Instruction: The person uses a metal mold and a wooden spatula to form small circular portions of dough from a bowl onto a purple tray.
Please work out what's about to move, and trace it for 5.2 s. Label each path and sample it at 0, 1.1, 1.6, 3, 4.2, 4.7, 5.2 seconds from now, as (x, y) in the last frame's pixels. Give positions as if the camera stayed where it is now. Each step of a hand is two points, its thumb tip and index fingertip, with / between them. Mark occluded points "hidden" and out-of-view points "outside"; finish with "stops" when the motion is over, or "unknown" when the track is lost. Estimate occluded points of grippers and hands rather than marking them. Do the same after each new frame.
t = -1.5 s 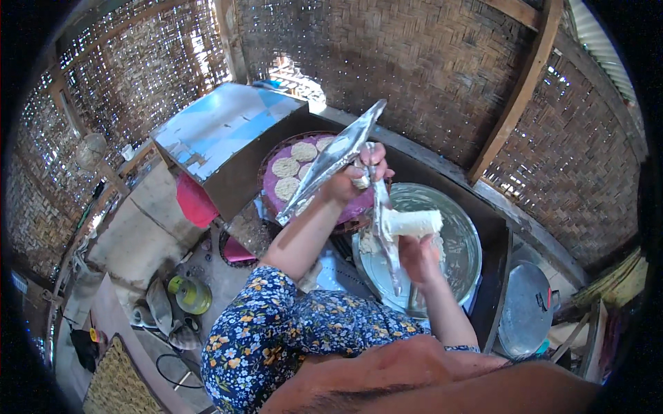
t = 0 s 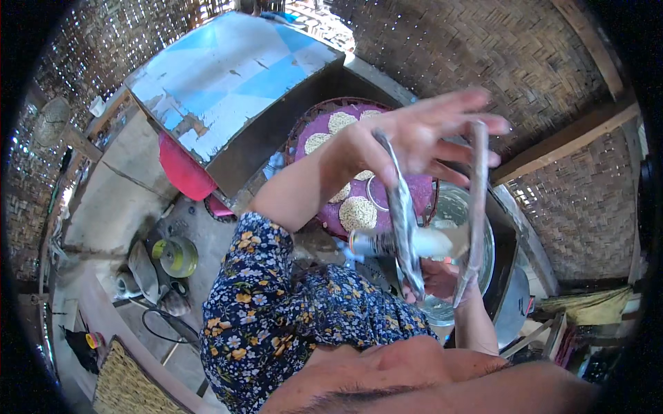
metal dough press barrel with handles: (399, 223) (398, 181) (403, 201) hidden hidden hidden hidden
dough press plunger with handles: (471, 228) (425, 170) (426, 191) hidden hidden hidden hidden
left hand: (399, 192)/(488, 109) (376, 79)/(387, 100) (381, 99)/(388, 122) unknown
right hand: (474, 274)/(414, 254) (445, 202)/(426, 211) (445, 221)/(432, 222) (404, 217)/(401, 187) (414, 208)/(411, 200) (419, 211)/(414, 204) (420, 220)/(413, 210)

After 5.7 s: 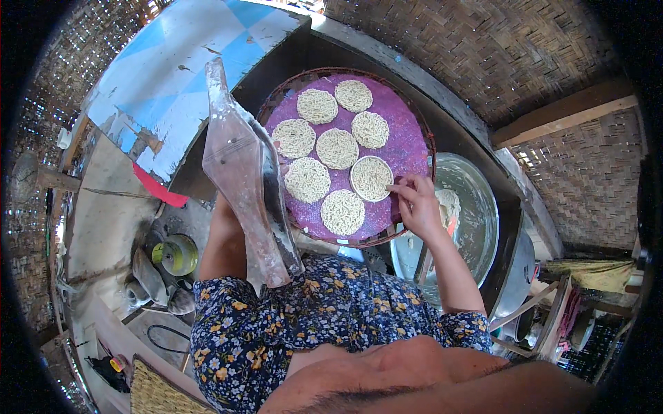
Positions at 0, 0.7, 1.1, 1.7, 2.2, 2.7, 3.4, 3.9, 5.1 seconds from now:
metal dough press barrel with handles: (272, 181) (274, 181) (273, 181) (267, 182) (268, 182) (264, 185) (274, 188) (368, 205) (372, 200)
dough press plunger with handles: (233, 164) (235, 163) (235, 162) (230, 164) (233, 164) (228, 164) (288, 183) (405, 198) (395, 200)
white ring mold: (372, 177) (372, 177) (371, 178) (410, 161) (413, 180) (413, 180) (366, 215) (358, 206) (358, 206)
left hand: (250, 155)/(266, 142) (252, 156)/(267, 143) (250, 156)/(264, 144) (246, 157)/(261, 144) (245, 154)/(261, 141) (248, 150)/(264, 146) (296, 171)/(292, 160) (327, 68)/(378, 75) (310, 100)/(342, 115)
right hand: (406, 198)/(394, 186) (404, 196)/(394, 184) (400, 178)/(404, 177) (431, 167)/(436, 171) (435, 168)/(441, 170) (421, 199)/(415, 202) (379, 246)/(373, 224) (435, 217)/(398, 231) (424, 218)/(423, 237)

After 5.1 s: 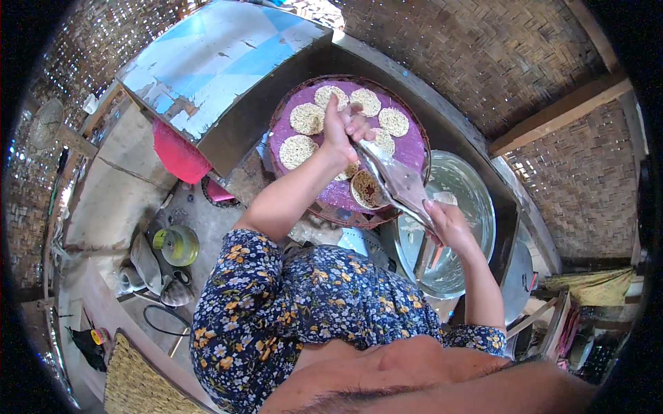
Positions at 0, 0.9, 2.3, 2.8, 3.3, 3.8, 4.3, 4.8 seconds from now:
metal dough press barrel with handles: (381, 182) (434, 194) (363, 182) (243, 198) (228, 200) (218, 202) (293, 168) (398, 192)
dough press plunger with handles: (402, 182) (459, 173) (444, 179) (335, 176) (327, 177) (322, 185) (352, 216) (345, 229)
wooden spatula: (426, 254) (426, 254) (420, 244) (426, 236) (396, 221) (402, 234) (458, 238) (461, 208)
left hand: (333, 93)/(359, 106) (424, 203)/(421, 199) (379, 177)/(386, 144) (248, 196)/(259, 162) (236, 197)/(248, 164) (239, 200)/(236, 168) (307, 162)/(310, 135) (405, 199)/(404, 170)
right hand: (427, 200)/(426, 223) (450, 186)/(470, 163) (425, 227)/(437, 216) (438, 245)/(438, 237) (414, 233)/(406, 219) (415, 241)/(408, 234) (470, 256)/(461, 250) (486, 244)/(469, 243)

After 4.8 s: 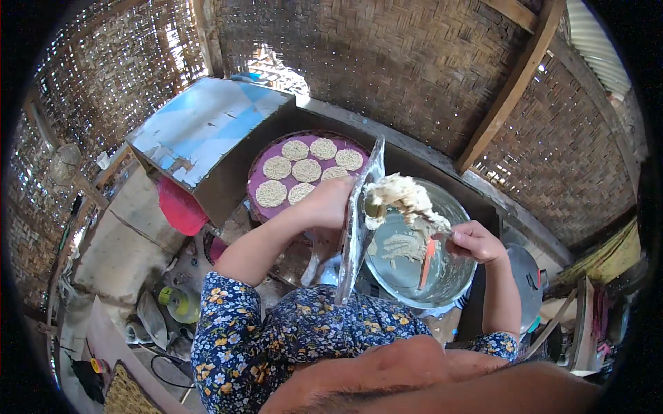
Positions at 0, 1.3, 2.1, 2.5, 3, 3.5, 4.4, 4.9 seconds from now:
metal dough press barrel with handles: (359, 212) (333, 197) (349, 201) (340, 197) (335, 197) (347, 197) (363, 185) (367, 181)
dough press plunger with handles: (319, 252) (309, 246) (312, 248) (310, 250) (308, 253) (311, 250) (367, 223) (361, 232)
wooden spatula: (430, 219) (413, 196) (416, 197) (421, 181) (416, 196) (420, 196) (414, 203) (429, 193)
left hand: (365, 216)/(362, 194) (343, 195)/(345, 176) (354, 198)/(345, 183) (343, 192)/(336, 183) (344, 198)/(344, 178) (353, 197)/(352, 183) (375, 191)/(379, 167) (377, 185)/(382, 166)
right hand: (454, 237)/(441, 245) (435, 206)/(439, 200) (414, 205)/(412, 195) (444, 194)/(447, 189) (432, 203)/(433, 197) (432, 203)/(434, 197) (427, 216)/(432, 212) (436, 213)/(438, 208)

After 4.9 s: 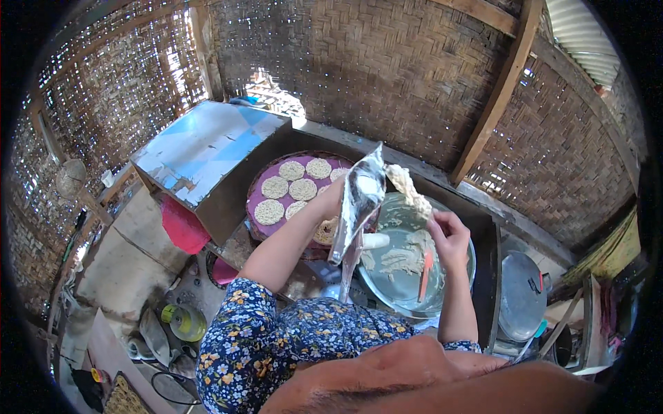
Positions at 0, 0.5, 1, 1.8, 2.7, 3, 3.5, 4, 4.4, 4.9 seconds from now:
metal dough press barrel with handles: (359, 197) (310, 174) (328, 223) (336, 223) (341, 223) (349, 225) (343, 229) (301, 200) (246, 220) (249, 220)
dough press plunger with handles: (356, 246) (362, 226) (410, 225) (373, 212) (370, 203) (377, 208) (365, 216) (326, 201) (217, 211) (216, 208)
white ring mold: (326, 230) (326, 230) (326, 230) (326, 230) (326, 230) (326, 230) (326, 230) (333, 241) (338, 248) (368, 227)
wooden spatula: (420, 205) (417, 277) stops
left hand: (370, 200)/(374, 182) (345, 189)/(341, 171) (336, 249)/(349, 213) (345, 244)/(346, 221) (309, 146)/(330, 150) (318, 155)/(332, 164) (308, 155)/(323, 169) (326, 209)/(322, 191) (269, 214)/(265, 200) (267, 212)/(264, 199)
right hand: (428, 224)/(430, 220) (434, 253)/(436, 241) (423, 236)/(397, 208) (369, 259)/(384, 201) (405, 227)/(386, 243) (408, 239)/(397, 256) (393, 253)/(386, 262) (369, 221)/(360, 220) (358, 243)/(363, 245) (389, 229)/(394, 231)

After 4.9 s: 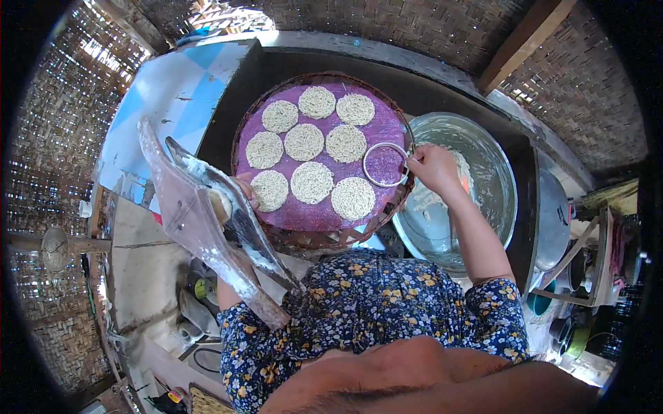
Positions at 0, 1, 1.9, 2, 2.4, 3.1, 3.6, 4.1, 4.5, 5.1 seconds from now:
metal dough press barrel with handles: (236, 210) (380, 168) (383, 140) (387, 139) (381, 157) (382, 102) (205, 229) (195, 240) (223, 236) (265, 242)
dough press plunger with handles: (193, 215) (429, 146) (403, 122) (408, 124) (400, 147) (410, 100) (185, 229) (176, 245) (209, 232) (282, 252)
white ring mold: (385, 165) (370, 169) (370, 169) (370, 169) (370, 169) (370, 169) (376, 167) stops
left hand: (254, 192)/(245, 171) (308, 36)/(377, 35) (309, 52)/(337, 56) (316, 56)/(343, 62) (313, 73)/(339, 80) (379, 127)/(378, 103) (222, 208)/(212, 204) (211, 221)/(201, 219) (231, 231)/(224, 222) (266, 242)/(264, 232)
right hand: (411, 162)/(417, 162) (475, 162)/(419, 185) (432, 144)/(426, 157) (437, 147)/(433, 158) (428, 168)/(429, 186) (442, 152)/(426, 135) (393, 184)/(368, 177) (393, 186)/(383, 183) (406, 176)/(405, 167) (396, 180)/(380, 177)

